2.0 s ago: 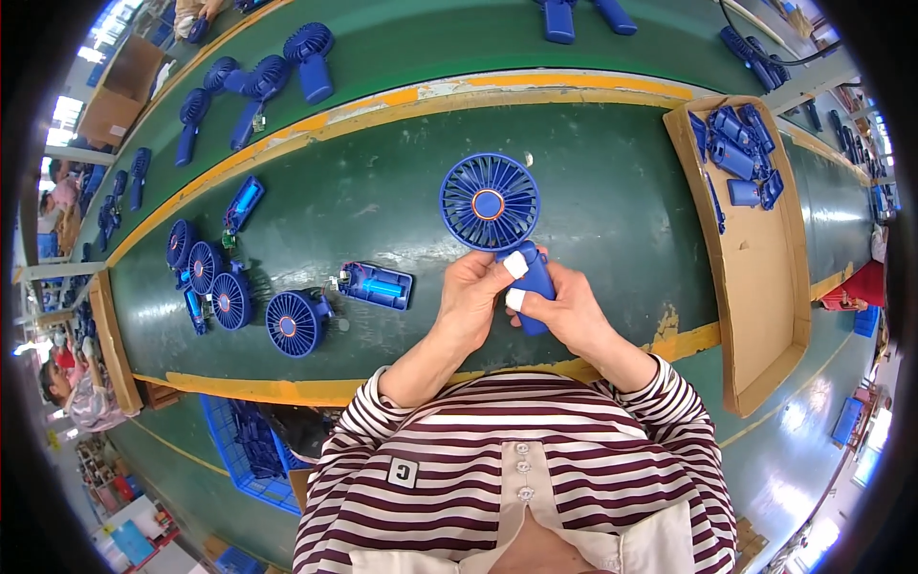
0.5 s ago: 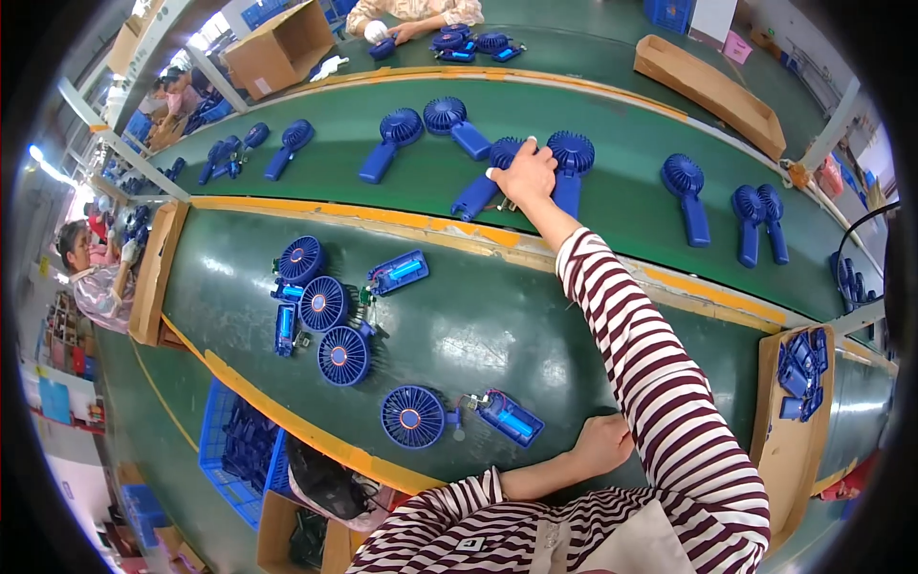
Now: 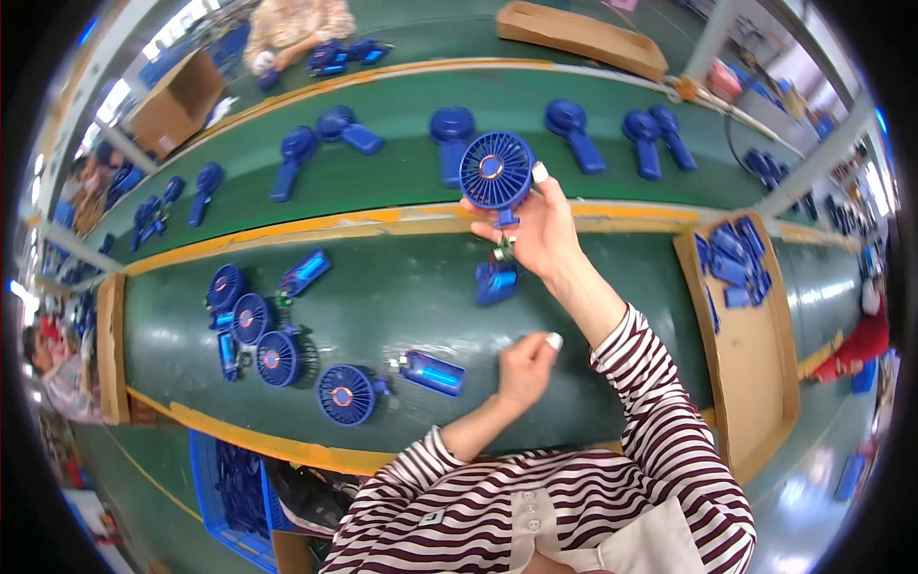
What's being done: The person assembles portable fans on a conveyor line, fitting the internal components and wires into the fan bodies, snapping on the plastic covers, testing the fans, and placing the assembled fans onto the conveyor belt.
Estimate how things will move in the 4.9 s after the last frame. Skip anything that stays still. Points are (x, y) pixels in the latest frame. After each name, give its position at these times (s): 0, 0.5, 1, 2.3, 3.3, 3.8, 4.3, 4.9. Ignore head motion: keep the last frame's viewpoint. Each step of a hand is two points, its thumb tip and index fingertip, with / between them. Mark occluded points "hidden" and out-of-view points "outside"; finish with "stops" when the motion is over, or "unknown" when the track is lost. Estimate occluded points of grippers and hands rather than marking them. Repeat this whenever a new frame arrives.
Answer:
blue portable fan: (496, 187) (658, 291) (649, 292) (602, 333) (586, 323) (585, 337) stops
left hand: (550, 343)/(548, 345) (573, 358)/(566, 304) (570, 388)/(580, 361) (557, 349)/(572, 357) (563, 353)/(564, 355) (560, 357)/(569, 369) (557, 353)/(570, 356) (551, 349)/(566, 352)
right hand: (534, 165)/(489, 167) (662, 282)/(613, 268) (657, 287)/(611, 274) (629, 346)/(605, 321) (591, 347)/(603, 305) (582, 389)/(588, 374) (586, 384)/(589, 380) (599, 365)/(595, 357)

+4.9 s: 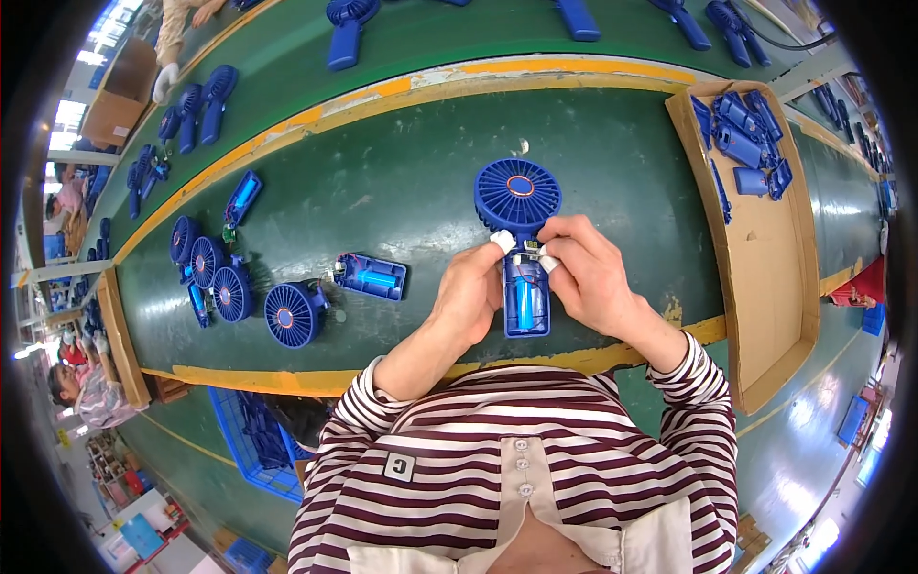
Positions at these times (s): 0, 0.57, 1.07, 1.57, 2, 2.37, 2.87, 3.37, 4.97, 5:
blue portable fan: (521, 224) (519, 225) (516, 226) (519, 225) (521, 228) (517, 228) (500, 218) (489, 210) (505, 223) (502, 224)
blue plastic handle cover: hidden hidden hidden hidden hidden hidden hidden hidden (678, 185) (653, 207)
left hand: (499, 238)/(522, 240) (500, 241)/(518, 246) (499, 243)/(518, 247) (527, 261)/(533, 262) (520, 258)/(529, 264) (504, 247)/(524, 250) (510, 252)/(515, 238) (501, 248)/(507, 239) (508, 254)/(520, 246) (509, 255)/(521, 246)
right hand: (559, 259)/(551, 249) (557, 264)/(548, 249) (549, 281)/(542, 260) (545, 286)/(537, 261) (545, 277)/(547, 269) (545, 279)/(540, 265) (546, 265)/(539, 243) (546, 293)/(525, 259) (664, 222)/(687, 174) (639, 245)/(665, 190)

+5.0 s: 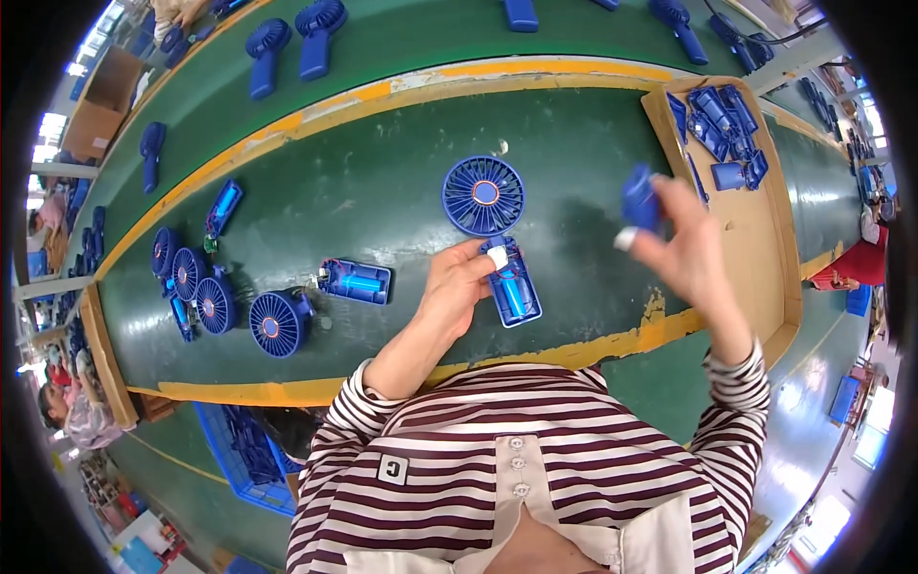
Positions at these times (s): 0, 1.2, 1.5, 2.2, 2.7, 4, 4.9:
blue portable fan: (491, 224) (490, 223) (489, 221) (496, 217) (498, 182) (689, 38) (689, 38)
blue portable fan: (288, 320) (288, 320) (288, 320) (288, 320) (288, 320) (295, 326) (521, 167)
blue plastic handle cover: (640, 201) (515, 276) (515, 278) (527, 278) (525, 247) hidden hidden
left hand: (498, 254)/(509, 245) (501, 237)/(518, 246) (510, 242)/(519, 244) (508, 247)/(520, 242) (514, 235)/(513, 207) (480, 339)/(480, 327) (439, 246)/(446, 189)
right hand: (627, 239)/(650, 185) (514, 293)/(534, 247) (507, 295)/(533, 252) (508, 286)/(509, 273) (514, 250)/(511, 239) (303, 334)/(286, 275) (547, 175)/(512, 174)

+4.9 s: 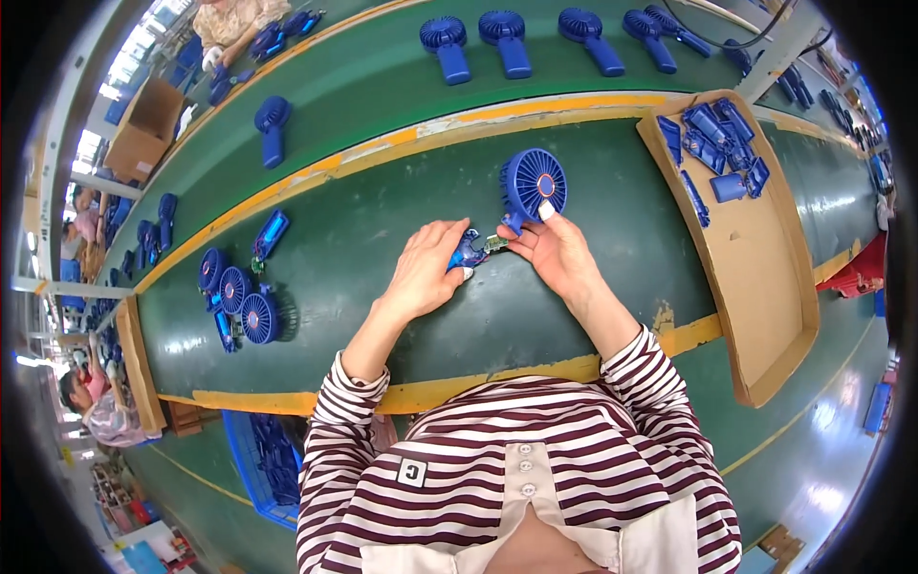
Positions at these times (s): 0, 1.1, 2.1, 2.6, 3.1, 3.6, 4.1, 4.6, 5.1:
blue portable fan: (526, 198) (533, 242) (497, 230) (528, 250) (515, 248) stops
left hand: (460, 270)/(466, 221) (503, 284)/(495, 270) (497, 257)/(505, 261) (518, 285)/(530, 291) (503, 268)/(520, 272) (505, 264)/(521, 267) (502, 261)/(522, 261) (504, 268)/(519, 273) (522, 282)/(529, 278)
right hand: (549, 204)/(522, 207) (551, 250)/(538, 248) (536, 254)/(538, 229) (526, 299)/(513, 282) (536, 304)/(534, 292) (540, 293)/(539, 283) (551, 279)/(543, 264) (547, 288)/(541, 271) (540, 298)/(533, 277)

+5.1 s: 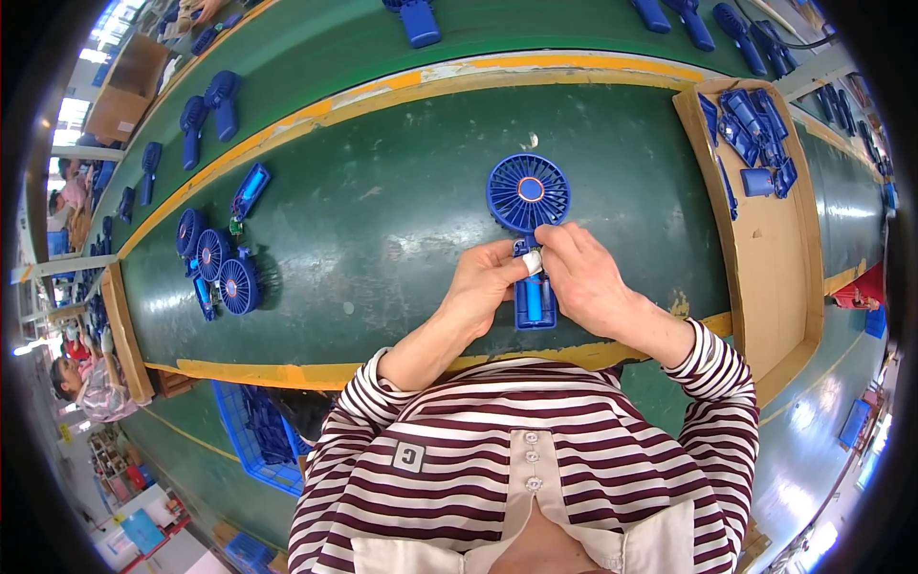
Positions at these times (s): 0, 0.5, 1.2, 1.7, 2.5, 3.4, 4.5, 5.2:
blue portable fan: (529, 221) (534, 217) (523, 209) (509, 202) (530, 206) (521, 205) (501, 211) (501, 208)
blue plastic handle cover: (757, 182) (757, 182) (757, 182) (757, 182) (757, 182) (761, 186) (528, 267) (531, 268)
left hand: (532, 257)/(540, 252) (529, 255)/(539, 255) (521, 247)/(529, 233) (513, 241)/(519, 225) (503, 244)/(514, 235) (521, 243)/(530, 236) (496, 220)/(526, 228) (521, 232)/(530, 233)
right hand: (553, 279)/(547, 255) (555, 271)/(555, 261) (563, 261)/(555, 236) (554, 287)/(538, 256) (646, 231)/(647, 214) (756, 203)/(764, 205) (537, 299)/(549, 253) (530, 294)/(554, 247)

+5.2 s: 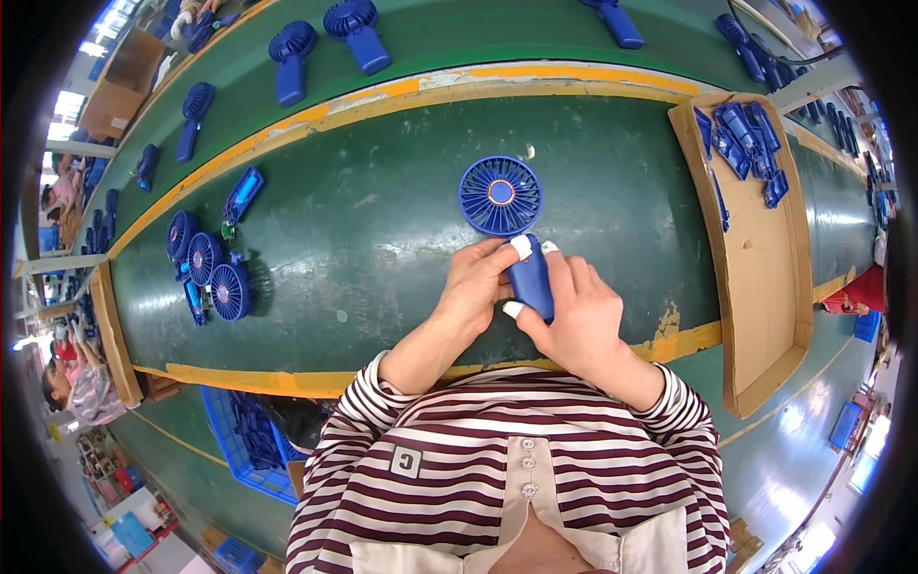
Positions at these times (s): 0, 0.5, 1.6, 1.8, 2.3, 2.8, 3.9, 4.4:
blue portable fan: (508, 220) (518, 220) outside outside stops
blue portable fan: (181, 235) (181, 235) (181, 235) (180, 248) (270, 200) (425, 233) (594, 220) (529, 232)
blue portable fan: (204, 258) (204, 258) (204, 258) (204, 258) (274, 273) (281, 274) stops
blue portable fan: (229, 290) (229, 290) (229, 290) (229, 290) (275, 336) (281, 347) stops
left hand: (520, 243)/(528, 244) (520, 251)/(526, 245) (205, 210)/(192, 204) (168, 237)/(153, 240) (287, 204)/(266, 171) (371, 226)/(378, 187) (466, 276)/(473, 265) (490, 298)/(493, 273)
right hand: (528, 304)/(553, 258) (518, 285)/(514, 279) (570, 36)/(586, 11) (526, 59)/(540, 24) (432, 216)/(428, 164) (435, 243)/(436, 173) (615, 212)/(623, 166) (533, 171)/(519, 166)

